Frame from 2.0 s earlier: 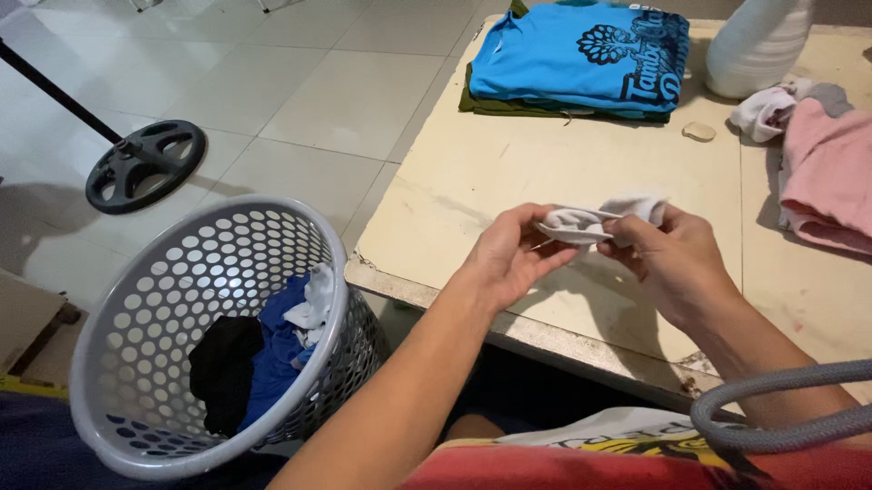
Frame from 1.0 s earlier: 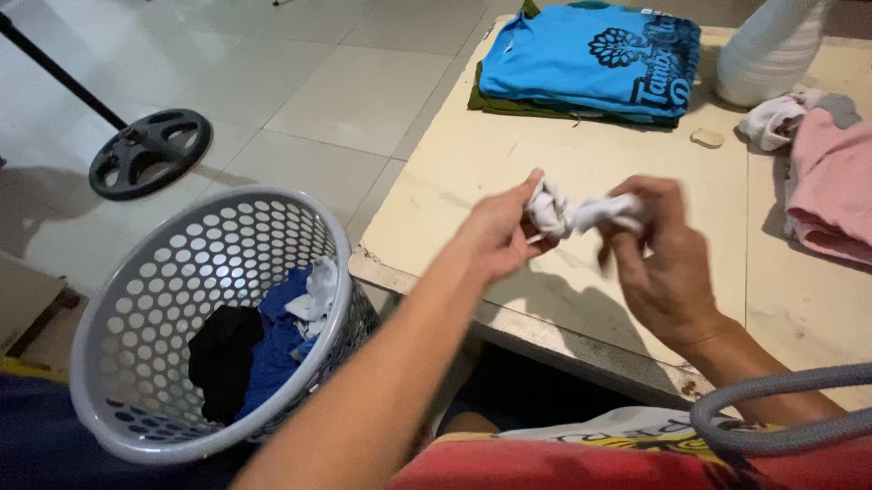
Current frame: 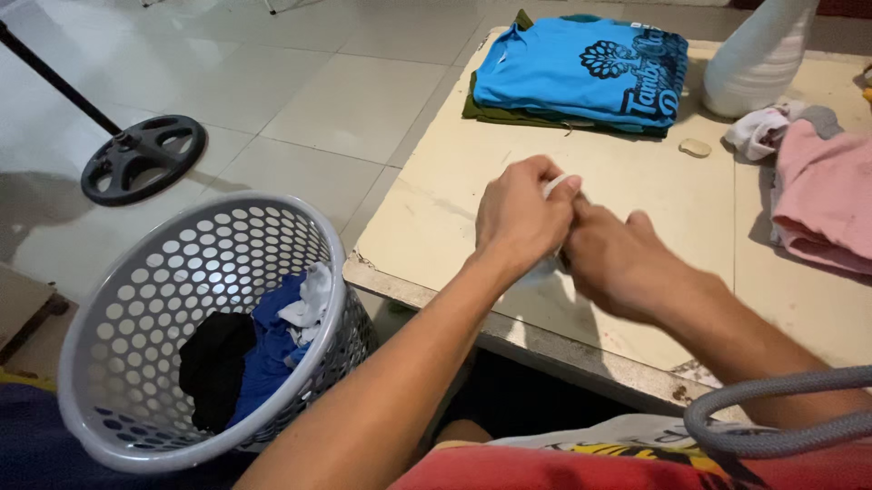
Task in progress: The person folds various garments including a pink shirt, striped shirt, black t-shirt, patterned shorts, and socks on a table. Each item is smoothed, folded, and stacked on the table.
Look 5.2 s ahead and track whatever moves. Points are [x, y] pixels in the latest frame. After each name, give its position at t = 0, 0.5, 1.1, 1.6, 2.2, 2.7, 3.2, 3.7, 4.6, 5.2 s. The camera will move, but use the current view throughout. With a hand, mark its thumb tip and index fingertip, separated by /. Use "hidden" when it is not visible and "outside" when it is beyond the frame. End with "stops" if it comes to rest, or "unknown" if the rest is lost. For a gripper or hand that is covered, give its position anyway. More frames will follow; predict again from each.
white sock: [552, 225] [619, 198] [688, 207] [693, 115] stops
black, grey and blue jersey with white lining: [308, 304] [308, 304] [308, 304] [308, 304] [308, 304] [308, 304] [308, 304] [316, 256] [589, 250] [582, 239]
royal blue garment: [270, 347] [270, 347] [270, 347] [270, 347] [283, 314] [286, 339] [294, 333] stops
left hand: [576, 184]/[563, 194] [597, 215]/[587, 208] [634, 235]/[618, 213] [547, 203]/[552, 193] [301, 330]/[290, 328] [278, 343]/[279, 351] [279, 296]/[255, 298] [344, 252]/[341, 256] [453, 186]/[435, 198] [438, 218]/[448, 212]
right hand: [574, 261]/[566, 257] [639, 193]/[617, 194] [694, 203]/[682, 211] [603, 164]/[638, 132] [325, 305]/[302, 301] [320, 317]/[298, 317] [346, 280]/[325, 270] [381, 270]/[371, 240] [794, 221]/[770, 222] [631, 220]/[628, 192]

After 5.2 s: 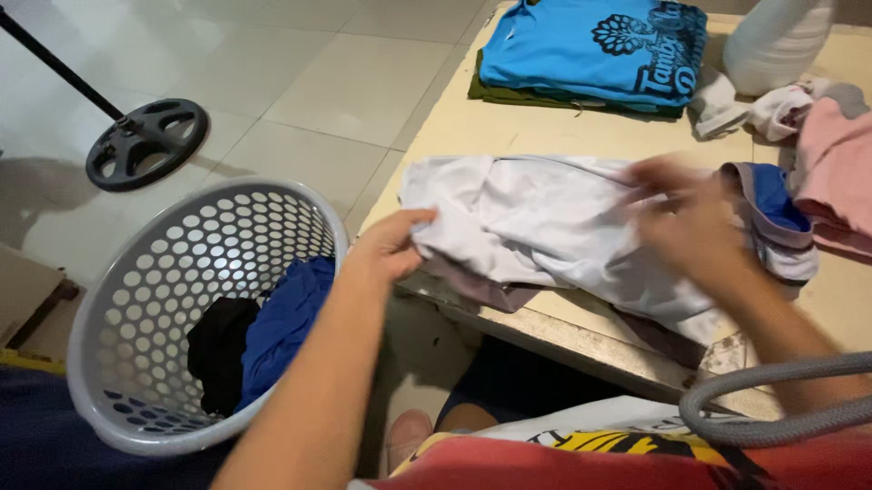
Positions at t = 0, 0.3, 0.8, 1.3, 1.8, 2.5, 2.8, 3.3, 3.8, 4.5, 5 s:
black, grey and blue jersey with white lining: [579, 231] [592, 230] [581, 232] [567, 217] [570, 237] [590, 219] [644, 225] [576, 246] [596, 222] [590, 239] [580, 144]
left hand: [431, 208]/[441, 201] [428, 169]/[438, 172] [452, 170]/[441, 164] [531, 176]/[546, 175] [546, 173]/[558, 158] [589, 191]/[611, 188] [579, 116]/[575, 149] [481, 202]/[451, 169] [517, 151]/[518, 137] [524, 79]/[545, 97] outside
right hand: [630, 213]/[628, 183] [527, 236]/[504, 231] [592, 170]/[576, 189] [544, 233]/[554, 154] [583, 147]/[551, 162] [655, 114]/[627, 117] [762, 83]/[732, 89] [699, 192]/[735, 157] [736, 162]/[740, 153] [683, 245]/[708, 230] [827, 67]/[793, 69]

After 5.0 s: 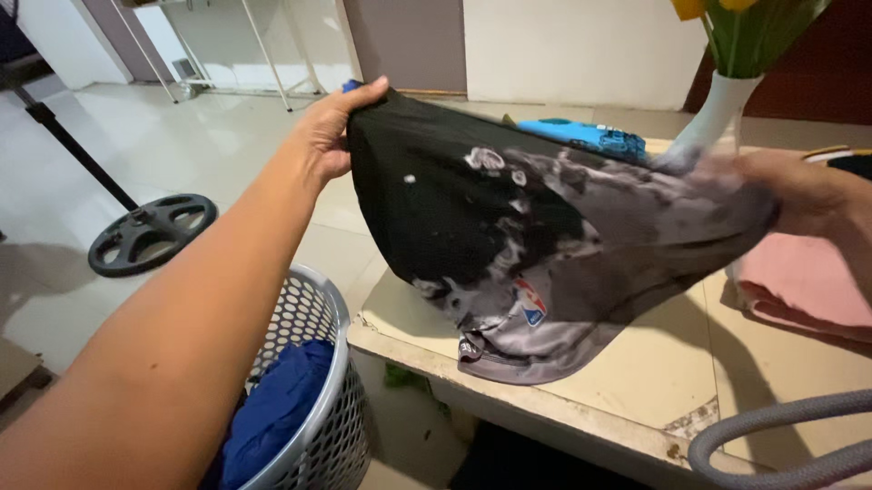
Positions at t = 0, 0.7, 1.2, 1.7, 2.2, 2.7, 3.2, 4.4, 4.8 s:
black, grey and blue jersey with white lining: [538, 231] [544, 226] [540, 278] [554, 262] [560, 271] [551, 252] [576, 262] [567, 247] [569, 228]
left hand: [392, 86]/[395, 88] [346, 59]/[368, 79] [354, 179]/[317, 163] [332, 230]/[348, 233] [408, 292]/[373, 309] [322, 158]/[325, 159] [467, 290]/[443, 282] [345, 189]/[343, 192] [314, 108]/[343, 111]
right hand: [720, 177]/[698, 177] [712, 158]/[705, 169] [737, 178]/[724, 194] [702, 225]/[694, 240] [713, 262]/[718, 274] [745, 238]/[738, 250] [745, 291]/[758, 306] [869, 136]/[840, 141] [786, 215]/[766, 209]

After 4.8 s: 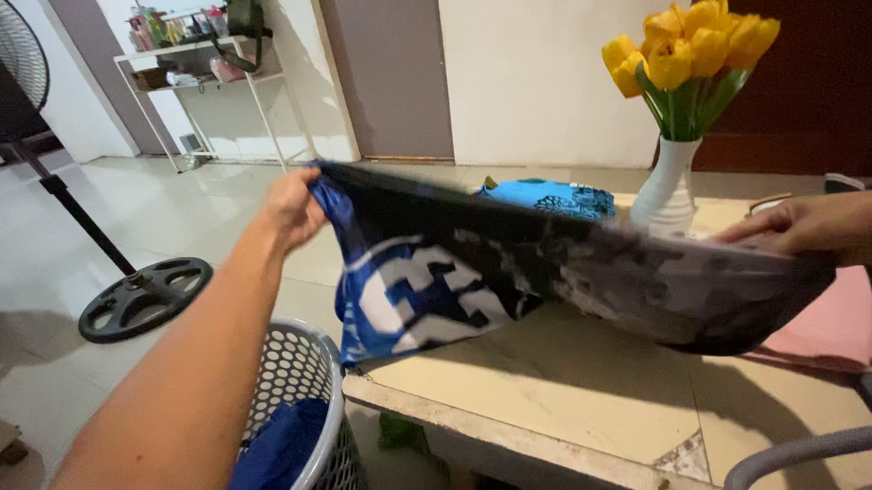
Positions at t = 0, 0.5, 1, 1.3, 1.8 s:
black, grey and blue jersey with white lining: [545, 265] [510, 227] [520, 232] [491, 230] [538, 345]
left hand: [319, 167]/[344, 169] [261, 134]/[265, 115] [282, 152]/[284, 149] [299, 120]/[296, 116] [396, 218]/[381, 222]
right hand: [729, 248]/[715, 245] [740, 166]/[722, 174] [734, 141]/[715, 156] [712, 207]/[704, 217] [746, 217]/[744, 218]

